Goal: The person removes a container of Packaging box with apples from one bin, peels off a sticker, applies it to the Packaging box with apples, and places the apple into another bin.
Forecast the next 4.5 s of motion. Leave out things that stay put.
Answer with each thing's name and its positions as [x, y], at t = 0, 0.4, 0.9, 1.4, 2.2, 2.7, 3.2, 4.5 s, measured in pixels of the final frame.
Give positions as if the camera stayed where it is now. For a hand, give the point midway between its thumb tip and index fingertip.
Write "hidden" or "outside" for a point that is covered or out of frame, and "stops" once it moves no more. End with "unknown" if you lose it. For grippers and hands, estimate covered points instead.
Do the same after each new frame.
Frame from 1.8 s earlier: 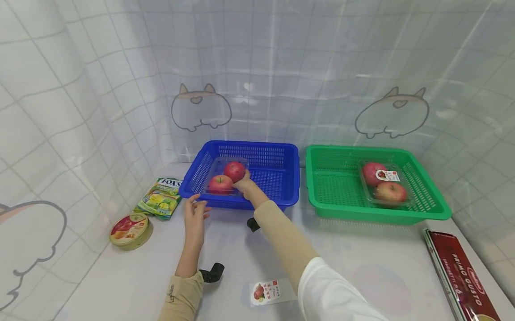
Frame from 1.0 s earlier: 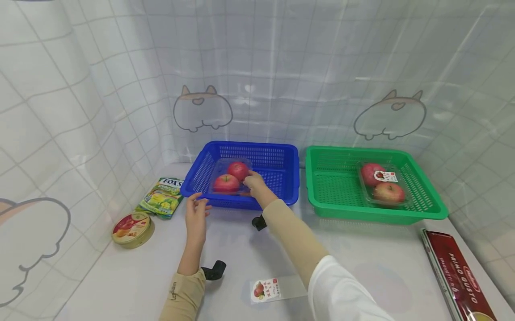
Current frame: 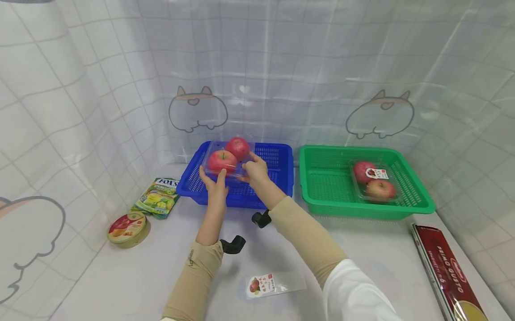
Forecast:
clear plastic box of two apples: [229, 158] [226, 160] [224, 162] [235, 167] [252, 177] [259, 179] [265, 181] [289, 207]
left hand: [202, 168] [202, 167] [195, 167] [197, 168] [211, 169] [219, 168] [226, 170] [249, 193]
right hand: [239, 160] [236, 164] [240, 158] [263, 146] [268, 156] [278, 161] [286, 166] [315, 198]

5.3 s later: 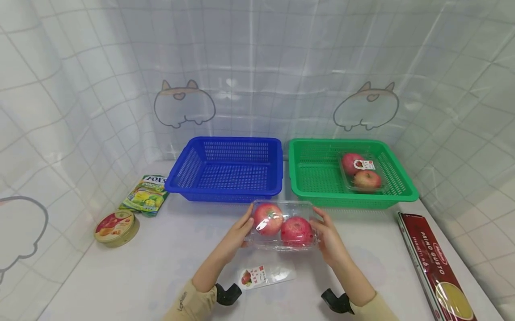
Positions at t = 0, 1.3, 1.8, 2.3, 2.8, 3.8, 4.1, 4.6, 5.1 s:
white fruit label sticker: [253, 276] [253, 276] [253, 276] [253, 276] [256, 276] [261, 274] [263, 270] [278, 230] [281, 222]
left hand: [245, 212] [234, 218] [244, 265] [247, 284] [256, 283] [243, 271] [240, 269] [237, 239] [253, 228]
right hand: [307, 216] [306, 216] [294, 216] [255, 256] [249, 273] [254, 273] [257, 268] [277, 227] [283, 218]

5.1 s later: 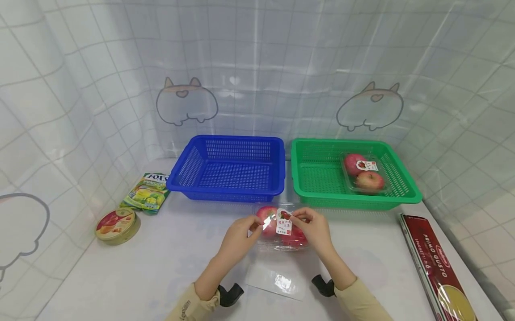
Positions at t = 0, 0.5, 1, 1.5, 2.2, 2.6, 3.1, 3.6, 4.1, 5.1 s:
clear plastic box of two apples: [282, 226] [282, 226] [282, 226] [282, 226] [282, 226] [282, 226] [284, 226] [282, 226] [282, 231] [298, 235]
white fruit label sticker: [283, 222] [283, 224] [283, 223] [283, 224] [282, 223] [282, 223] [282, 223] [282, 223] [283, 227] [303, 230]
left hand: [255, 229] [268, 229] [274, 227] [274, 225] [270, 223] [269, 223] [259, 214] [252, 214] [251, 216] [258, 217]

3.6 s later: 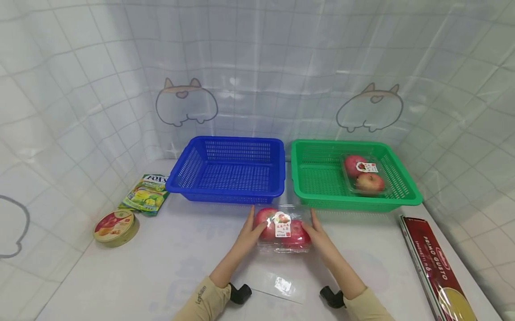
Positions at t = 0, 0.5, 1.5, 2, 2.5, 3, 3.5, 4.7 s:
clear plastic box of two apples: [283, 228] [283, 233] [299, 238] [302, 242] [300, 240] [293, 226] [287, 202] [313, 180]
white fruit label sticker: [282, 225] [283, 229] [304, 233] [307, 234] [306, 230] [298, 216] [290, 194] [318, 171]
left hand: [252, 215] [252, 218] [258, 219] [262, 221] [262, 222] [257, 217] [254, 205] [276, 190]
right hand: [302, 217] [304, 220] [314, 209] [309, 207] [307, 199] [320, 187] [309, 199] [333, 183]

